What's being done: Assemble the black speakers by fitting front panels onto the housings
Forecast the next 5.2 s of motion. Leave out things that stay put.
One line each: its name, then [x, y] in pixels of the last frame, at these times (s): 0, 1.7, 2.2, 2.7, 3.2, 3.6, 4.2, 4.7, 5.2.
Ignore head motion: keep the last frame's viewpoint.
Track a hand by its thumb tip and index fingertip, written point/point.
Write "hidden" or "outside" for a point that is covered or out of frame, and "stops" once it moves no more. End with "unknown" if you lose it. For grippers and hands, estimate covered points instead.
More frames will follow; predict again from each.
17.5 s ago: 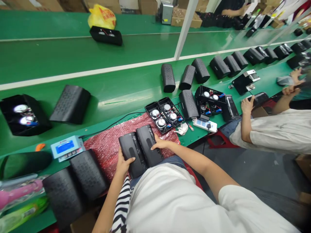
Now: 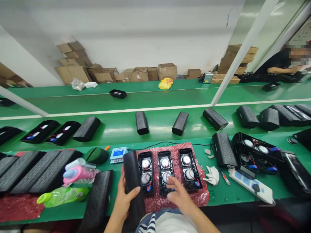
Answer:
black speaker front panel: [133, 183] hidden [149, 188] [132, 192] [146, 174] [145, 172] [132, 178] [146, 173] [146, 172]
black speaker front panel: hidden hidden [193, 179] [220, 173] [193, 172] [190, 169] [199, 170] [190, 168] [189, 168]

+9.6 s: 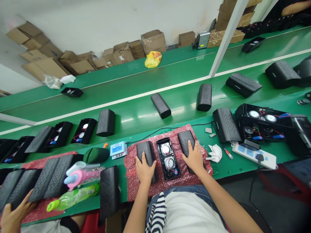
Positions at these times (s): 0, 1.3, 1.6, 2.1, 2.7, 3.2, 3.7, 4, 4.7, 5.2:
black speaker housing with drivers: hidden hidden [140, 168] [155, 165] stops
black speaker front panel: [146, 162] hidden [134, 167] [150, 165] stops
black speaker front panel: [189, 151] [186, 152] [185, 153] [181, 157] [184, 158] stops
right hand: [184, 153]/[190, 142] [186, 150]/[188, 145] [184, 154]/[191, 143] [180, 159]/[189, 147] [187, 160]/[185, 146] stops

